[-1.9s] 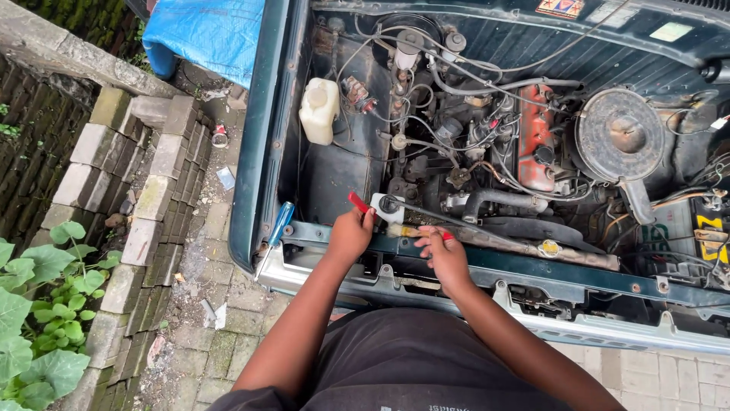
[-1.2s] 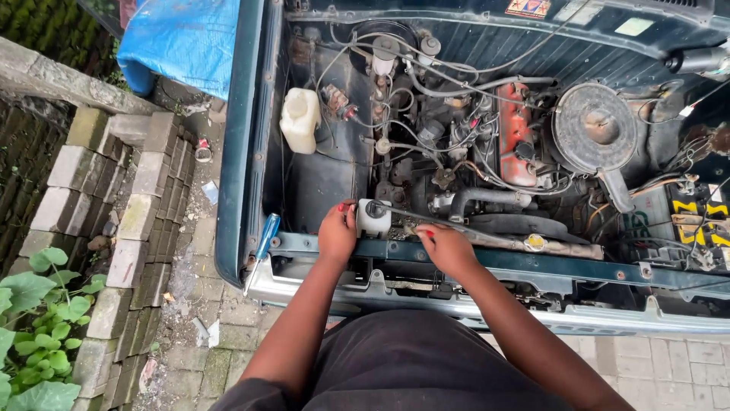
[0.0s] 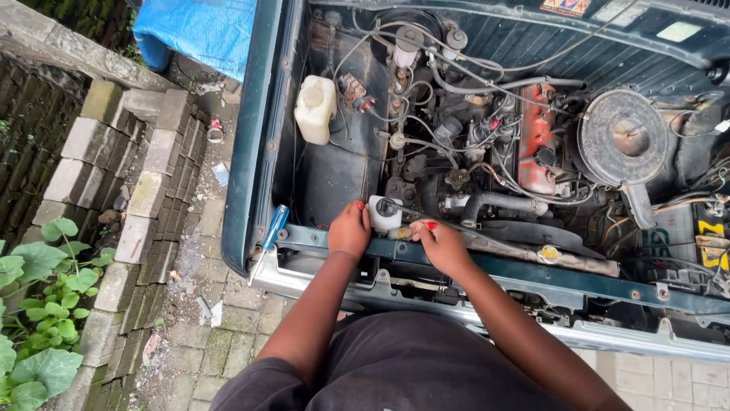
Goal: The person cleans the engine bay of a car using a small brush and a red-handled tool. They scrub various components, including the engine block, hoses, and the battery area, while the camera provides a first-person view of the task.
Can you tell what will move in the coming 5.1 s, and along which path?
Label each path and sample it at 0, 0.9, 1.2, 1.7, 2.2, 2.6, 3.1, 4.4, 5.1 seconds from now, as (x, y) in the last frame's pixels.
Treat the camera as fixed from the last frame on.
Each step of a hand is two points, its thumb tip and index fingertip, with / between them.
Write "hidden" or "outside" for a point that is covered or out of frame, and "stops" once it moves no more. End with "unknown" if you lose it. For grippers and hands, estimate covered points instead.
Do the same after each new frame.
small wooden brush with red tip: (413, 231) (400, 230) (401, 234) (417, 224) (413, 232) (414, 227) (408, 211) (433, 196) (451, 270)
right hand: (421, 227)/(412, 224) (401, 229)/(393, 225) (399, 233)/(394, 231) (422, 226)/(412, 221) (420, 234)/(409, 227) (421, 231)/(410, 225) (420, 216)/(405, 210) (443, 193)/(432, 194) (467, 278)/(456, 269)

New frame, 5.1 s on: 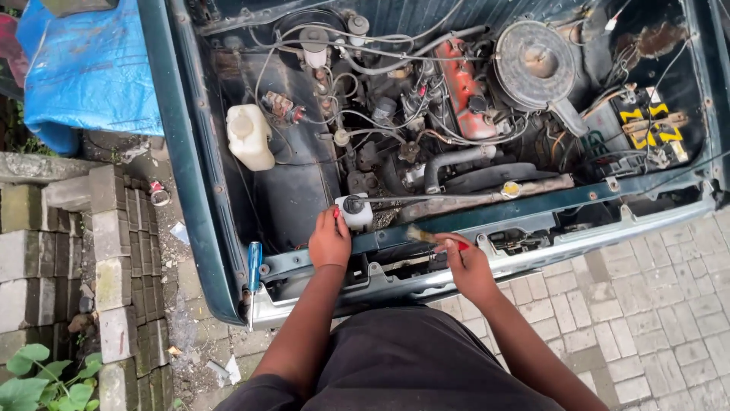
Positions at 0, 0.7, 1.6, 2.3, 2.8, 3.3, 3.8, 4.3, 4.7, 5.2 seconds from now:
small wooden brush with red tip: (435, 239) (449, 241) (555, 199) (580, 163) (554, 161) (558, 158) (553, 149) (502, 173) (490, 173) (516, 141)
red-handled tool: (336, 215) (339, 214) (341, 211) (434, 203) (448, 194) stops
left hand: (339, 215)/(335, 208) (341, 213)/(338, 205) (342, 216)/(338, 202) (431, 197)/(426, 193) (446, 186)/(439, 184) (443, 188)/(435, 185) stops
right hand: (451, 240)/(438, 236) (455, 246)/(444, 235) (558, 211)/(549, 199) (586, 161)/(576, 161) (560, 159)/(551, 176) (563, 159)/(560, 170) (558, 149)/(556, 158) (508, 166)/(504, 179) (493, 165)/(496, 178) (519, 140)/(522, 155)

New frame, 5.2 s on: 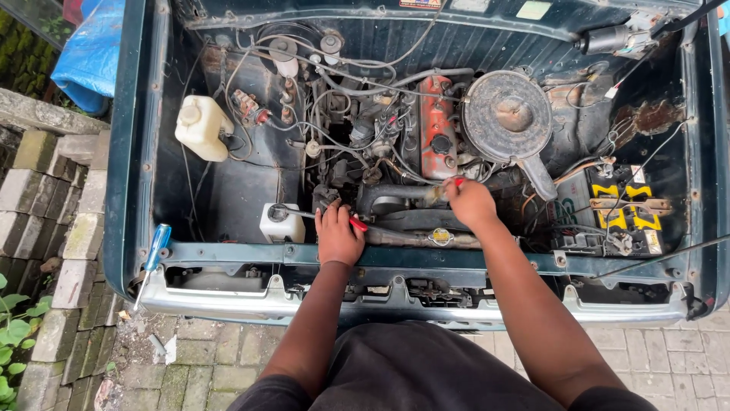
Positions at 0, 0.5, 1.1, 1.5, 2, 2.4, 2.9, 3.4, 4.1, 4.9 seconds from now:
small wooden brush with red tip: (447, 187) (455, 194) (456, 198) (446, 202) (469, 191) (452, 195) (396, 199) (387, 204) (419, 237) (433, 322)
right hand: (448, 187)/(454, 204) (461, 196)/(456, 197) (463, 196)/(458, 204) (463, 201)/(452, 200) (476, 195)/(465, 190) (455, 197)/(450, 193) (404, 204)/(394, 197) (391, 207)/(384, 205) (425, 248)/(416, 235) (457, 312)/(439, 315)

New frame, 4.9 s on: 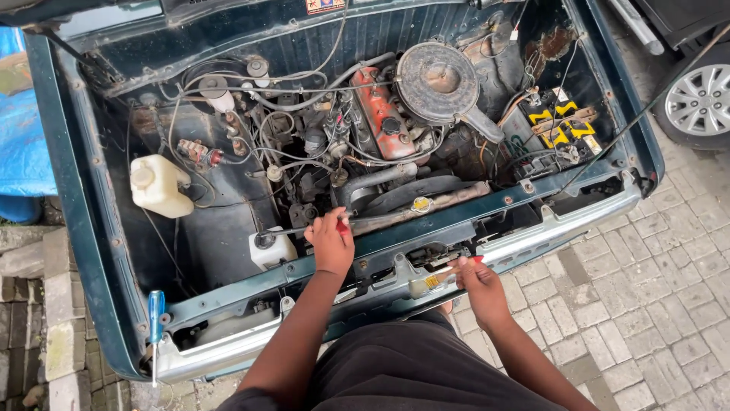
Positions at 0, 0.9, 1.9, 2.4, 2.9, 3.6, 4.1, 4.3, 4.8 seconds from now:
small wooden brush with red tip: (446, 274) (425, 258) (462, 228) (462, 231) (469, 226) (505, 190) (526, 163) (507, 174) (488, 167)
red-handled tool: (341, 226) (368, 257) (424, 230) (438, 231) (437, 228) (427, 188) (404, 186) stops
left hand: (346, 222)/(346, 212) (368, 264)/(369, 260) (426, 237)/(433, 240) (437, 235)/(443, 238) (436, 236)/(442, 241) (434, 200)/(439, 201) (399, 194)/(395, 188) stops
right hand: (463, 257)/(449, 266) (426, 253)/(416, 267) (468, 231)/(462, 246) (473, 234)/(465, 237) (477, 232)/(470, 240) (507, 202)/(499, 205) (519, 166)/(521, 175) (502, 174)/(506, 183) (486, 171)/(484, 174)

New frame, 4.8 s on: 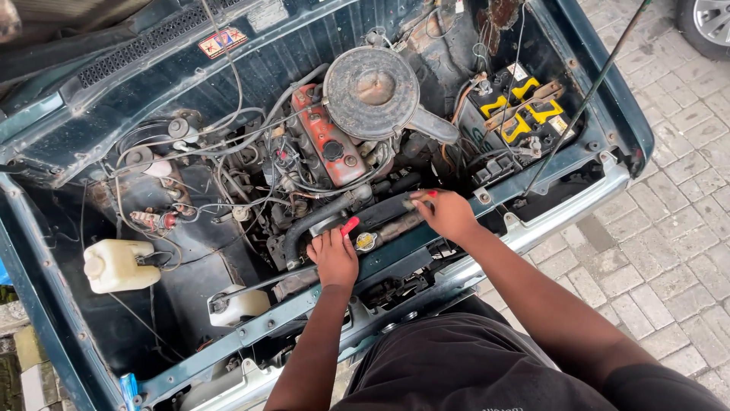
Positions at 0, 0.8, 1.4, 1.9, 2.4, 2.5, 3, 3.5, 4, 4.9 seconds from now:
small wooden brush with red tip: (420, 199) (401, 202) (421, 208) (481, 205) (479, 208) (489, 200) (419, 233) (400, 246) (431, 227) (473, 211)
right hand: (417, 205)/(417, 206) (398, 209)/(408, 210) (411, 212)/(412, 220) (484, 208)/(475, 202) (483, 207)/(471, 204) (490, 197)/(479, 194) (428, 231)/(417, 233) (410, 251)/(397, 242) (443, 225)/(430, 222) (491, 214)/(471, 206)

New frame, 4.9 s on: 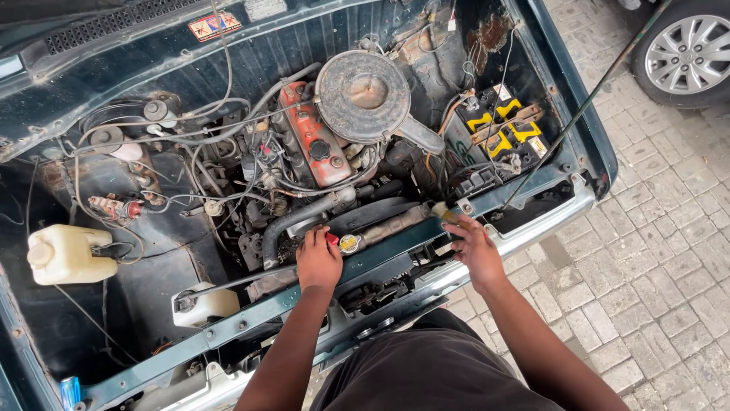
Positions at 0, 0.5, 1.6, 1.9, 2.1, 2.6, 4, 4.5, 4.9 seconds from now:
small wooden brush with red tip: (459, 223) (419, 243) (452, 222) (443, 236) (442, 240) (466, 221) (494, 205) (509, 220) (495, 234)
right hand: (476, 226)/(457, 218) (448, 237)/(422, 237) (474, 218)/(451, 217) (468, 231)/(442, 234) (469, 239)/(444, 240) (484, 224)/(466, 218) (517, 210)/(497, 203) (523, 221)/(499, 217) (519, 230)/(495, 227)

